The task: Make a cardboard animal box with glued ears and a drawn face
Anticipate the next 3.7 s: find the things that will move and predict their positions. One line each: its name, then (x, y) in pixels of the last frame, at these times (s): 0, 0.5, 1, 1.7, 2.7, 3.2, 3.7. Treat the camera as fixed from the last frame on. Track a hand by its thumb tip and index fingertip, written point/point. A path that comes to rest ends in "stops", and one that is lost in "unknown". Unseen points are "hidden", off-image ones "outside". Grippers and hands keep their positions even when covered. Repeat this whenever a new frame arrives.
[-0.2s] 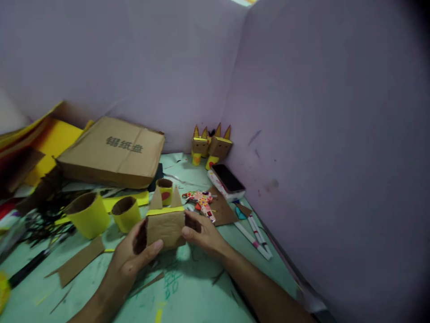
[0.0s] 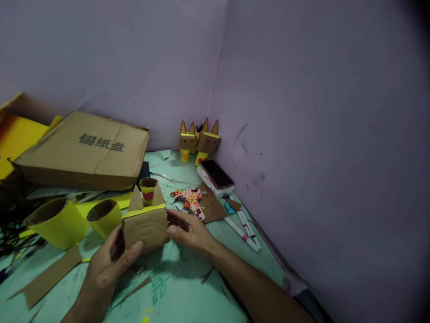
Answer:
right hand: (169, 231)/(157, 212) (223, 194)/(215, 193) (238, 209)/(237, 212) (235, 178)/(230, 176) unknown

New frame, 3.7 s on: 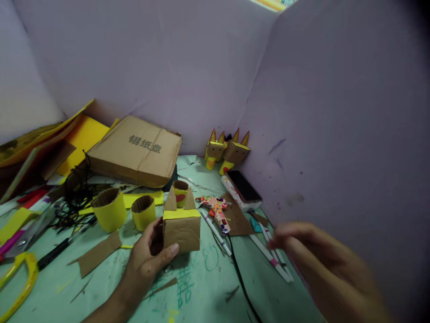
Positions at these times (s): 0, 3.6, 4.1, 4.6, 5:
cardboard animal box with yellow top and pointed ears: (181, 229) (179, 248) (182, 239) (104, 179) (90, 179)
black pen: (57, 251) hidden (252, 237) (171, 239) (156, 291)
left hand: (179, 239)/(169, 218) outside/(183, 310) (181, 259)/(176, 217) (111, 196)/(106, 170) (106, 196)/(102, 160)

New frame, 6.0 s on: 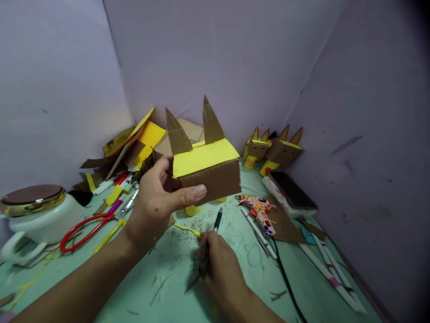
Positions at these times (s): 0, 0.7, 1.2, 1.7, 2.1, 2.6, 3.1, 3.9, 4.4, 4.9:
cardboard animal box with yellow top and pointed ears: (206, 170) (202, 163) (238, 228) (238, 227) (233, 227) (234, 226) (233, 225) (237, 229) (238, 227) (231, 220)
black pen: (211, 242) (188, 263) (322, 240) (270, 227) (263, 227) (261, 228) (259, 229) (262, 232) (264, 234) (286, 230)
left hand: (207, 189)/(197, 156) (202, 182)/(194, 146) (243, 248)/(231, 213) (237, 233)/(234, 212) (233, 235)/(233, 215) (238, 239)/(232, 213) (237, 243)/(232, 212) (239, 252)/(227, 205) (237, 245)/(228, 213) (234, 236)/(226, 209)
right hand: (200, 265)/(196, 254) (175, 291)/(181, 271) (300, 219)/(312, 234) (248, 226)/(263, 226) (245, 229)/(257, 225) (240, 234)/(254, 229) (235, 241)/(254, 230) (234, 248)/(256, 227) (238, 242)/(258, 227) (260, 229)/(281, 222)

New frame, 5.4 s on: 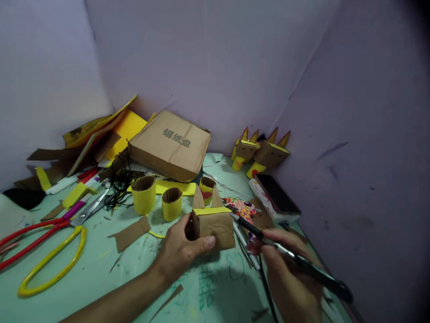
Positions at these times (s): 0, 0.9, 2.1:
black pen: (286, 253) (270, 259) (270, 241)
left hand: (215, 238)/(209, 217) (211, 229)/(212, 213) (212, 237)/(207, 211)
right hand: (264, 242)/(264, 235) (240, 230)/(239, 227) (240, 226)/(234, 228)

